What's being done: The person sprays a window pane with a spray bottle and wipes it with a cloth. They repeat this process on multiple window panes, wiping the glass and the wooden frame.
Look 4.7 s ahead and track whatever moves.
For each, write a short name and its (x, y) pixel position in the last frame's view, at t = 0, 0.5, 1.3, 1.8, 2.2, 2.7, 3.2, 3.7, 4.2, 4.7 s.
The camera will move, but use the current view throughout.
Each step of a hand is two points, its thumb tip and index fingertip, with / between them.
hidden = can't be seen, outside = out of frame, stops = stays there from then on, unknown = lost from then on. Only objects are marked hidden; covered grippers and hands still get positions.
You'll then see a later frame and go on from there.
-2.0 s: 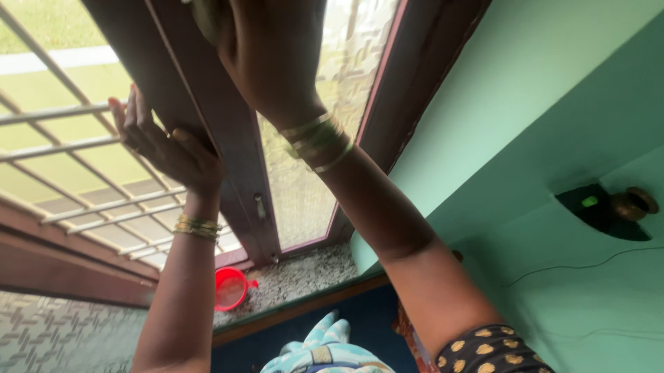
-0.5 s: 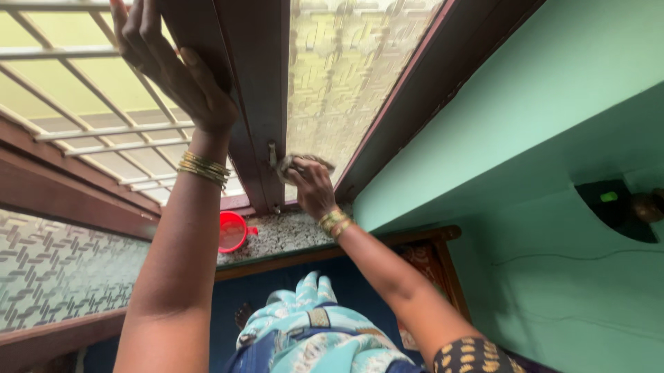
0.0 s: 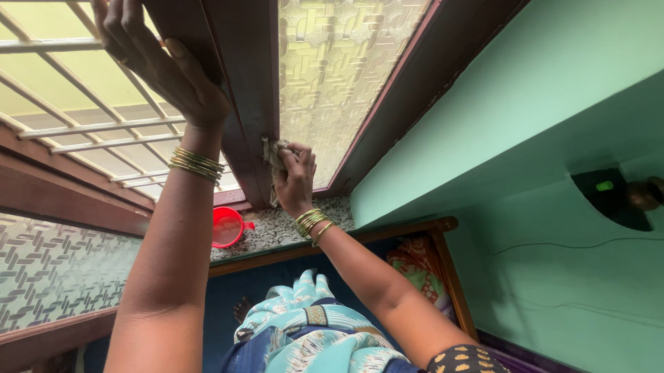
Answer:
beige cleaning cloth: (276, 157) (266, 149) (267, 167) (264, 174) (269, 195) (346, 116) (306, 163) (356, 96) (368, 18) (334, 141)
left hand: (171, 42)/outside (184, 45)/outside (195, 46)/(156, 20) (202, 45)/(165, 16) (206, 40)/(176, 7) (215, 34)/(174, 1) (210, 30)/outside (230, 35)/outside (244, 28)/outside (211, 32)/outside
right hand: (278, 166)/(278, 153) (262, 174)/(266, 155) (243, 171)/(263, 164) (246, 183)/(258, 175) (277, 188)/(285, 184) (338, 122)/(354, 106) (291, 177)/(299, 167) (326, 116)/(343, 94) (324, 53)/(334, 19) (334, 149)/(339, 134)

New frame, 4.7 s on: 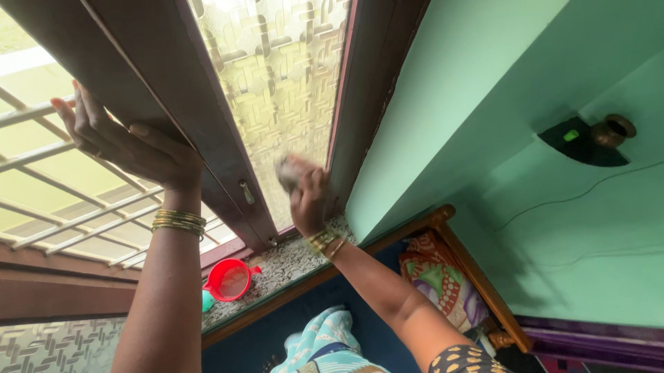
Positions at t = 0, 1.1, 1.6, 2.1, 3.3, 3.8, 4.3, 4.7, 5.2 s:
beige cleaning cloth: (293, 171) hidden outside outside (317, 190) (305, 223) (346, 180) (335, 205) (314, 220)
left hand: (130, 124)/(83, 81) (119, 123)/(72, 83) (108, 118)/(62, 77) (117, 122)/(75, 85) (144, 157)/(103, 155) (149, 155)/(109, 146) (147, 160)/(110, 149) (146, 159)/(111, 146) (146, 161)/(113, 144)

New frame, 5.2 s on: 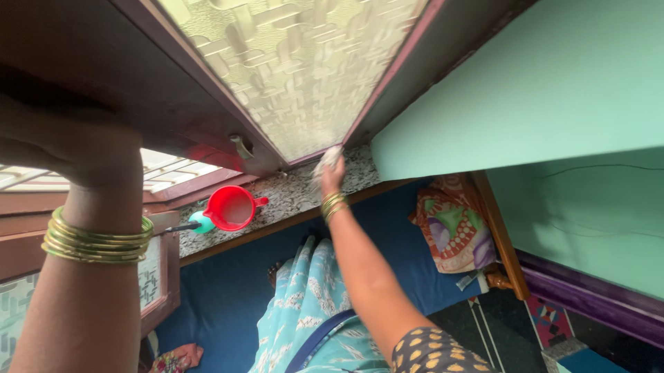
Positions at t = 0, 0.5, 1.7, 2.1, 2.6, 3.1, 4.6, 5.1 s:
beige cleaning cloth: (328, 162) (321, 157) (258, 149) (271, 164) (191, 59) (290, 141) hidden hidden
left hand: (78, 100)/(7, 72) (77, 101)/(7, 69) outside outside outside outside outside outside
right hand: (324, 162)/(332, 147) (330, 143)/(322, 143) (262, 164)/(264, 140) (272, 173)/(269, 160) (184, 133)/(176, 74) (278, 140)/(268, 130) unknown

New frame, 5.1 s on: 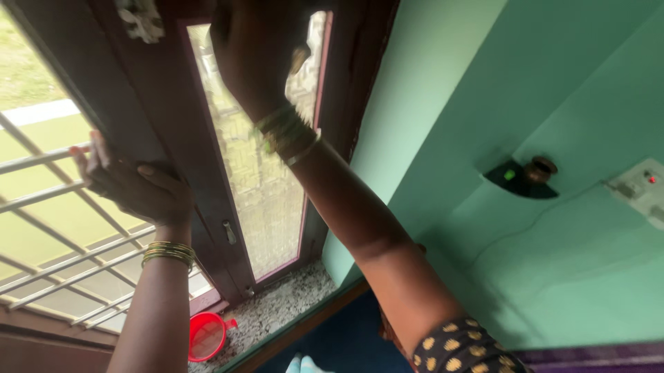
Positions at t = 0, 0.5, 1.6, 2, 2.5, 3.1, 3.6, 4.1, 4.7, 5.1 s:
beige cleaning cloth: (297, 54) outside (226, 271) (269, 297) (369, 335) (396, 302) (447, 311) (425, 294) (409, 280) (385, 316)
wooden window shutter with patterned glass: (259, 161) (259, 161) (278, 156) (301, 172) (389, 208) (397, 206) (391, 225) stops
left hand: (134, 161)/(96, 131) (130, 156)/(92, 124) (135, 163)/(96, 133) (154, 162)/(116, 130) (175, 160)/(135, 135) (174, 164)/(145, 149) (315, 299)/(300, 275) (293, 312)/(295, 297) (266, 329)/(269, 317) (284, 359)/(288, 348)
right hand: (201, 4)/outside outside (230, 253)/(230, 233) (270, 290)/(277, 268) (375, 309)/(387, 291) (409, 282)/(432, 279) (488, 310)/(482, 300) unknown

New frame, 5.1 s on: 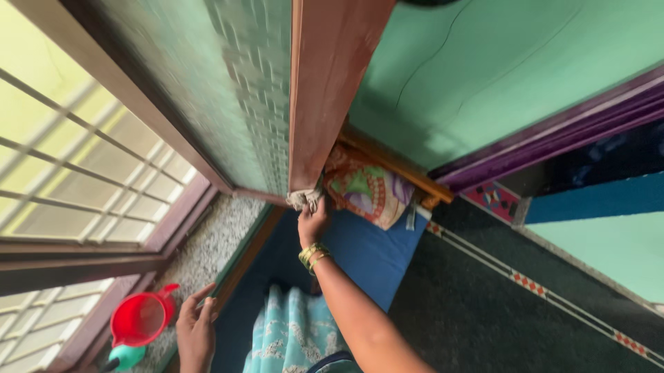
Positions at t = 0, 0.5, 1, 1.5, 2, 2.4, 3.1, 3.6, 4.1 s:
beige cleaning cloth: (304, 199) (301, 206) (249, 183) (269, 194) (235, 259) (227, 287) (252, 266) (232, 259) (70, 125)
wooden window shutter with patterned glass: (228, 93) (228, 93) (228, 93) (228, 93) (228, 93) (228, 93) (228, 93) (228, 93) (205, 8)
left hand: (211, 298)/(212, 285) (229, 311)/(229, 303) (219, 328)/(214, 323) (214, 330)/(209, 325) (223, 311)/(212, 300) (216, 299)/(214, 289) (236, 274)/(244, 266) (202, 254)/(216, 239) (91, 143)/(37, 79)
right hand: (306, 205)/(318, 193) (306, 192)/(304, 190) (258, 167)/(253, 162) (281, 184)/(274, 176) (240, 243)/(236, 242) (234, 281)/(233, 270) (265, 234)/(261, 229) (311, 158)/(319, 132) (342, 69)/(354, 27)

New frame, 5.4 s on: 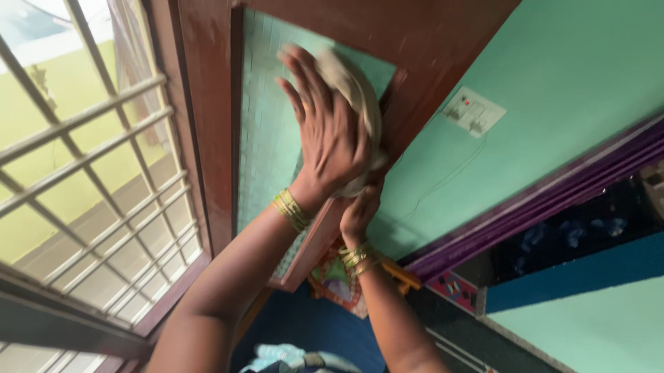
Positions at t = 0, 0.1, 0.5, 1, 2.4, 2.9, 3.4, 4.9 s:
beige cleaning cloth: (355, 104) (349, 77) (309, 187) (323, 260) (315, 116) (334, 147) (361, 248) (267, 91)
wooden window shutter with patterned glass: (290, 140) (290, 144) (301, 131) (292, 144) (280, 143) (282, 137) (288, 145) (305, 146)
left hand: (358, 125)/(339, 107) (361, 98)/(338, 87) (306, 188)/(280, 154) (324, 265)/(324, 240) (347, 204)/(341, 186) (348, 204)/(337, 187) (359, 249)/(344, 215) (300, 112)/(294, 99)
right hand: (371, 186)/(373, 168) (367, 190)/(370, 171) (369, 183)/(370, 177) (334, 262)/(348, 228) (370, 109)/(360, 102) (388, 122)/(378, 110) (380, 223)/(374, 207) (390, 174)/(408, 146)

